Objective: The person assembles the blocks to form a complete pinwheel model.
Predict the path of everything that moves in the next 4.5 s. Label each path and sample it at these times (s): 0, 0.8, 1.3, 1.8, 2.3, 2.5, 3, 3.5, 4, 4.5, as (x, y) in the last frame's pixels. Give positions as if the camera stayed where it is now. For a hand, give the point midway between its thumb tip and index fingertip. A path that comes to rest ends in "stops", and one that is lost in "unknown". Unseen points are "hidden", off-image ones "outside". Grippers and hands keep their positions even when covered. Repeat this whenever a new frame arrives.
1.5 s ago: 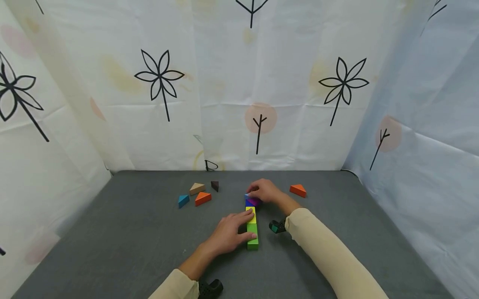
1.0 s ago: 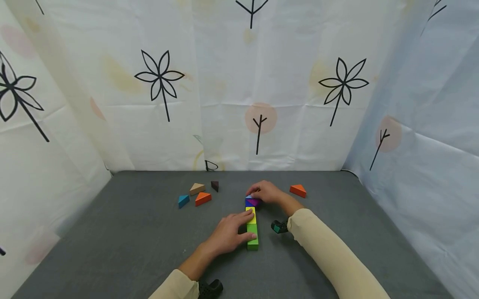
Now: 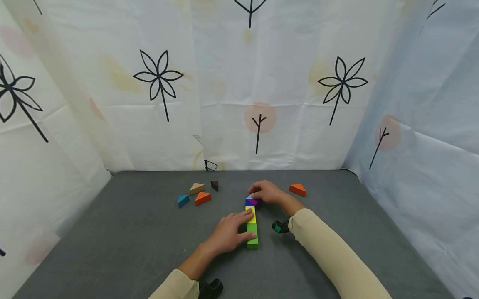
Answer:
orange triangular block: (298, 189) (298, 189) (298, 189) (298, 189) (296, 190) (296, 190) (296, 188) (288, 180) (275, 175) (264, 175)
right hand: (249, 195) (254, 188) (271, 177) (287, 180) (294, 186) (295, 186) (294, 184) (286, 178) (273, 173) (261, 174)

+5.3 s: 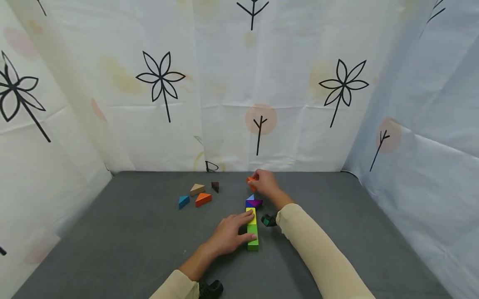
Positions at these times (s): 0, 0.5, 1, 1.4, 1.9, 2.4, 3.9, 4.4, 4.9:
orange triangular block: (251, 183) (248, 189) (248, 190) stops
right hand: (250, 182) (247, 186) (248, 188) (249, 190) (249, 192) (249, 193) (262, 186) (266, 197) (261, 210)

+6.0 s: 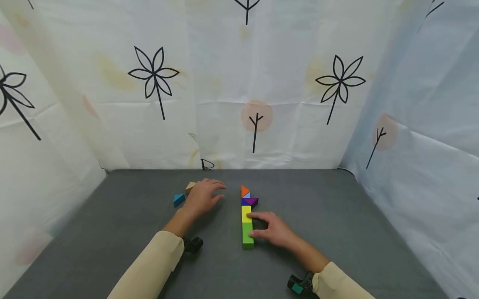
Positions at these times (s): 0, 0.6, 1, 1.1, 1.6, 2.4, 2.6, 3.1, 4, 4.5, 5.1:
dark brown triangular block: (211, 184) (211, 184) (212, 185) (212, 185) (214, 188) (221, 188) (224, 190) (231, 195) (235, 197) stops
left hand: (223, 194) (216, 188) (215, 186) (214, 186) (213, 189) (222, 190) (224, 192) (231, 197) (233, 198) stops

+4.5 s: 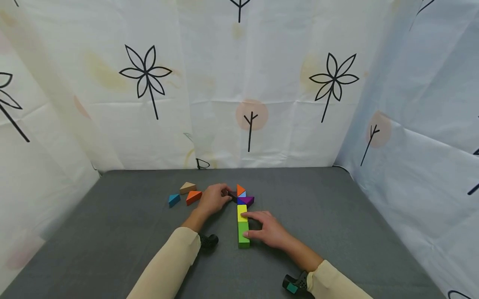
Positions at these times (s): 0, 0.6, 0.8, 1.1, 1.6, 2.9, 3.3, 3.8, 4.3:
orange triangular block: hidden hidden hidden hidden hidden (194, 195) (195, 196) (204, 191) (219, 193)
left hand: (230, 196) (230, 195) (230, 194) (228, 193) (218, 185) (193, 195) (193, 195) (202, 192) (218, 194)

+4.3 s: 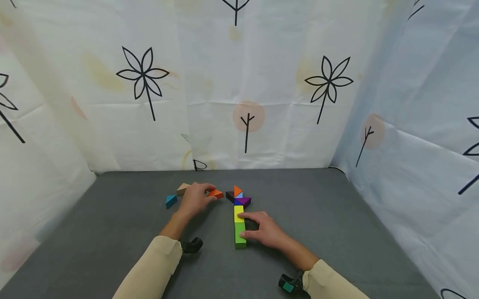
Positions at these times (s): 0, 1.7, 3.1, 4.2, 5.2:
orange triangular block: (216, 194) (225, 197) stops
left hand: (215, 194) (225, 198) (222, 194) (183, 192) (171, 202)

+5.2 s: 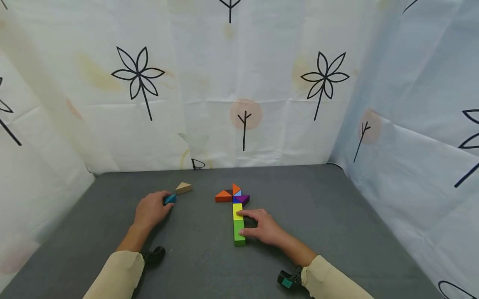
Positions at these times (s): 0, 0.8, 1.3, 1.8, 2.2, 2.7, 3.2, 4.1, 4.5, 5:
teal triangular block: (171, 199) (191, 196) (209, 200) (216, 204) (221, 204) (224, 206) (226, 202) stops
left hand: (169, 201) (192, 197) (209, 200) (217, 206) (221, 205) (221, 206) (222, 204) stops

